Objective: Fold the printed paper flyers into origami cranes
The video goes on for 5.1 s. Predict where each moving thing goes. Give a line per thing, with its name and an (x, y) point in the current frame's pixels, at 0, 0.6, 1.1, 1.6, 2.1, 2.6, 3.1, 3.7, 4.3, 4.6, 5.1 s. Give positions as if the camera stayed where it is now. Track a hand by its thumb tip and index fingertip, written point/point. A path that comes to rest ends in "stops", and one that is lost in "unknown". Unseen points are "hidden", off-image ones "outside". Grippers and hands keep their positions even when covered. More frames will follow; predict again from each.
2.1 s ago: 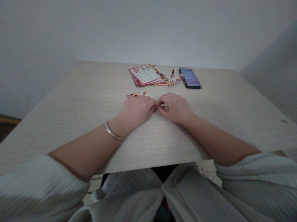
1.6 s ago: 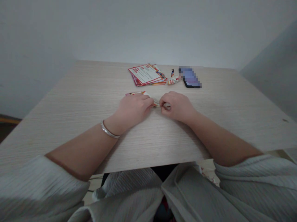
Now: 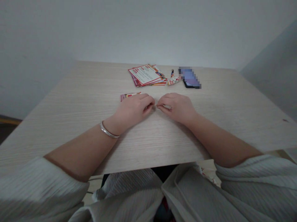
colorful printed square paper flyer: (145, 100) (149, 100) (149, 98) (150, 97) (149, 98) (151, 102) (151, 104) (150, 103) (150, 105) (150, 105) (152, 102)
left hand: (150, 105)/(150, 107) (145, 105)/(145, 106) (137, 102)/(136, 103) (148, 101)/(148, 96) (148, 103)/(147, 104) (149, 104)/(143, 107) (150, 105)/(150, 105) (145, 107)/(147, 98) (147, 101)/(141, 100) (141, 97)/(142, 94) (141, 98)/(145, 92)
right hand: (159, 106)/(157, 108) (166, 106)/(165, 108) (171, 104)/(170, 106) (170, 103)/(168, 105) (169, 102)/(165, 101) (166, 105)/(163, 101) (171, 100)/(169, 101) (160, 107)/(159, 98) (156, 109)/(157, 96) (154, 112)/(156, 95) (167, 101)/(163, 89)

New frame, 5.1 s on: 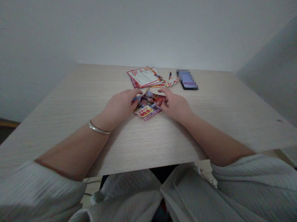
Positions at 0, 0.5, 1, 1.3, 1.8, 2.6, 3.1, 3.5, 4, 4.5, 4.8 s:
colorful printed square paper flyer: (148, 104) (149, 102) (149, 103) (149, 103) (149, 103) (148, 100) (148, 100) (148, 98) (148, 105) (149, 102) (152, 99)
left hand: (137, 100)/(141, 94) (136, 103)/(140, 98) (139, 105)/(141, 102) (148, 120)/(149, 104) (143, 108)/(149, 107) (140, 103)/(148, 96) (145, 111)/(145, 97) (140, 105)/(139, 86) (135, 100)/(139, 104) (128, 89)/(136, 88) (151, 110)/(152, 101)
right hand: (163, 102)/(159, 91) (165, 103)/(160, 96) (167, 106)/(158, 102) (164, 106)/(158, 104) (162, 105)/(157, 105) (161, 105)/(160, 99) (169, 103)/(162, 99) (173, 102)/(162, 99) (169, 101)/(157, 101) (164, 103)/(160, 105) (162, 104)/(156, 103)

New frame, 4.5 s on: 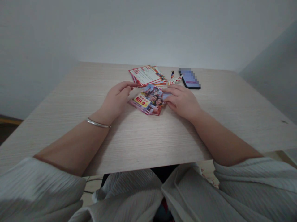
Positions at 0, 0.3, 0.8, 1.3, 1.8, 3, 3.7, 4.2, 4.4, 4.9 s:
colorful printed square paper flyer: (150, 101) (153, 97) (158, 99) (160, 97) (164, 97) (164, 100) (156, 101) stops
left hand: (128, 87)/(137, 86) (153, 108)/(153, 100) (147, 112)/(149, 109) (144, 107)/(147, 106) (152, 115)/(156, 107) (153, 116)/(148, 114) (146, 107)/(149, 101) (145, 107)/(147, 103) (145, 104)/(149, 100) (151, 111)/(153, 106)
right hand: (166, 102)/(162, 104) (163, 102)/(157, 102) (167, 110)/(156, 107) (168, 112)/(159, 110) (170, 106)/(169, 111) (170, 102)/(171, 104) (166, 101)/(165, 103) (171, 111)/(165, 108) (171, 107)/(164, 103) (167, 103)/(165, 105)

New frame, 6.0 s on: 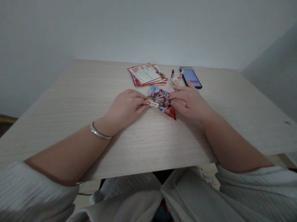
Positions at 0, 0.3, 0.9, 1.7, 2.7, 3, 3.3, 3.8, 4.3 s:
colorful printed square paper flyer: (161, 101) (155, 98) (159, 100) (154, 100) (155, 99) (156, 98) (155, 101) stops
left hand: (149, 105)/(148, 106) (149, 104)/(146, 107) (152, 107)/(154, 103) (146, 110)/(148, 105) (150, 103)/(149, 110) (152, 113)/(155, 114) (149, 113)/(153, 115) (156, 117)/(156, 115) (154, 115)/(158, 115)
right hand: (172, 102)/(166, 103) (165, 107)/(161, 108) (164, 103)/(161, 105) (166, 114)/(158, 107) (160, 105)/(160, 109) (160, 113)/(159, 115) (169, 113)/(163, 102) (168, 110)/(165, 106) (165, 101)/(165, 104)

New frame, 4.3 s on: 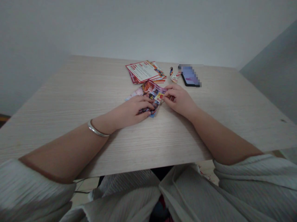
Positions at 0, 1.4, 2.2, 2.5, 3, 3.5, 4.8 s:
left hand: (152, 112)/(156, 112) (154, 117)/(152, 84) (155, 123)/(150, 83) (155, 125)/(151, 83) (157, 119)/(154, 79) (159, 126)/(153, 82) (149, 113)/(148, 77)
right hand: (163, 98)/(163, 102) (158, 100)/(160, 95) (160, 96)/(160, 100) (159, 101)/(160, 100) (158, 102)/(158, 100) (159, 100)/(160, 95) (159, 103)/(154, 103)

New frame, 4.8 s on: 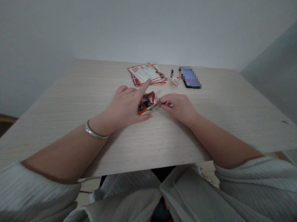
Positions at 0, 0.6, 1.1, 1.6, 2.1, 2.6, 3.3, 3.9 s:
colorful printed square paper flyer: (149, 104) (150, 104) (149, 103) (152, 98) (153, 101) (155, 95) (149, 102) (151, 102)
left hand: (151, 115)/(150, 81) (148, 114)/(151, 84) (145, 113)/(148, 89) (149, 105)/(150, 88) (147, 100)/(146, 96) (143, 91)/(145, 91) (155, 110)/(155, 93) (149, 104)/(156, 99)
right hand: (161, 105)/(156, 106) (160, 103)/(158, 103) (162, 104)/(159, 105) (165, 102)/(165, 102) (167, 101)/(167, 102) (167, 100)/(168, 101) (160, 103)/(157, 100) (157, 105)/(156, 105)

